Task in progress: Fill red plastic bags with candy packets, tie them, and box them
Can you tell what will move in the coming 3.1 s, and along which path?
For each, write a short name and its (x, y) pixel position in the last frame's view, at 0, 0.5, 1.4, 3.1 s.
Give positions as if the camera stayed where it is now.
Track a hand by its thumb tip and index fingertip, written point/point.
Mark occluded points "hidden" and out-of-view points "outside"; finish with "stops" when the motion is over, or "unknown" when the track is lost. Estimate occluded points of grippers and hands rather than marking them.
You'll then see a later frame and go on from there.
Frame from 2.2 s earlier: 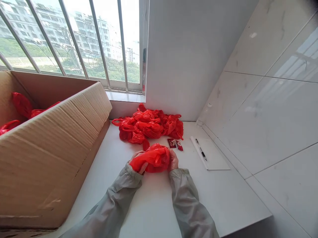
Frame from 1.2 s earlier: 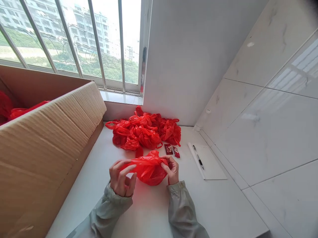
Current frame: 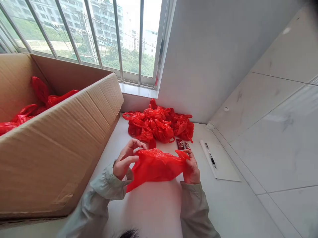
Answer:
red plastic bag with candy: (157, 167) (164, 174) (156, 181) (165, 174)
left hand: (139, 156)/(142, 149) (145, 185)/(152, 189) outside/(152, 213) (152, 184)/(148, 187)
right hand: (185, 160)/(184, 153) (188, 162)/(188, 163) (168, 176)/(161, 173) (179, 181)/(179, 165)

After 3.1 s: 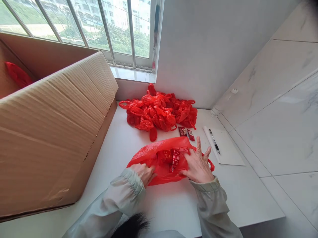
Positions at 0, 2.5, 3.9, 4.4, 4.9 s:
red plastic bag with candy: (166, 162) (157, 157) (162, 160) stops
red and white candy packet: (191, 135) (191, 135) (191, 135) (199, 143) (165, 151)
left hand: (153, 172)/(149, 174) (144, 157)/(151, 152) (144, 169)/(157, 159) (152, 159)/(159, 152) (152, 162)/(159, 158)
right hand: (180, 168)/(180, 153) (171, 158)/(164, 149) (195, 137)/(193, 136) (197, 145)/(197, 141) (174, 157)/(168, 147)

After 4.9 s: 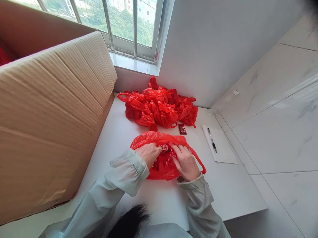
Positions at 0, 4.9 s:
right hand: (174, 153)/(169, 144) (171, 163)/(171, 158)

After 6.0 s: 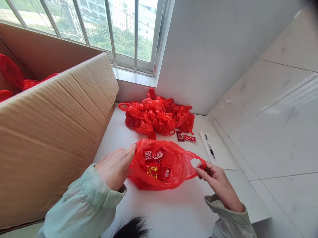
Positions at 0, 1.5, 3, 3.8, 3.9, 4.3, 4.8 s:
red plastic bag with candy: (160, 165) (166, 160) (172, 155) (171, 156) (170, 158) (167, 148) (169, 151)
right hand: (195, 168)/(197, 174) (202, 130)/(201, 133) (182, 139)/(179, 138) (175, 139)/(160, 137) (173, 135)/(160, 136) (170, 137)/(168, 137) (173, 135)/(177, 137)

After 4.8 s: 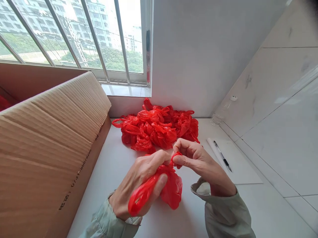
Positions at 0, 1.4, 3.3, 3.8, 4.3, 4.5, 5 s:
red plastic bag with candy: (168, 186) (163, 182) outside outside (2, 101) stops
crumpled red plastic bag: hidden hidden hidden hidden (129, 146) (143, 146) (147, 160)
left hand: (167, 171)/(166, 176) (131, 177)/(133, 185) unknown
right hand: (171, 161)/(178, 160) (186, 149)/(195, 152) outside outside (145, 123)/(141, 126) (144, 153)/(143, 139) (159, 167)/(155, 165)

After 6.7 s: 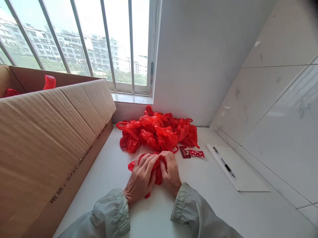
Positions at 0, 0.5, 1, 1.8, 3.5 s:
crumpled red plastic bag: (153, 169) (154, 165) (153, 159) (153, 166) (156, 161)
left hand: (152, 170)/(160, 158) (146, 160)/(147, 160) (147, 165)/(141, 151) (141, 159)/(142, 157) (159, 162)/(156, 162)
right hand: (162, 161)/(157, 157) (167, 156)/(165, 156) (167, 156)/(170, 147) (170, 159)/(169, 158) (174, 150)/(169, 151)

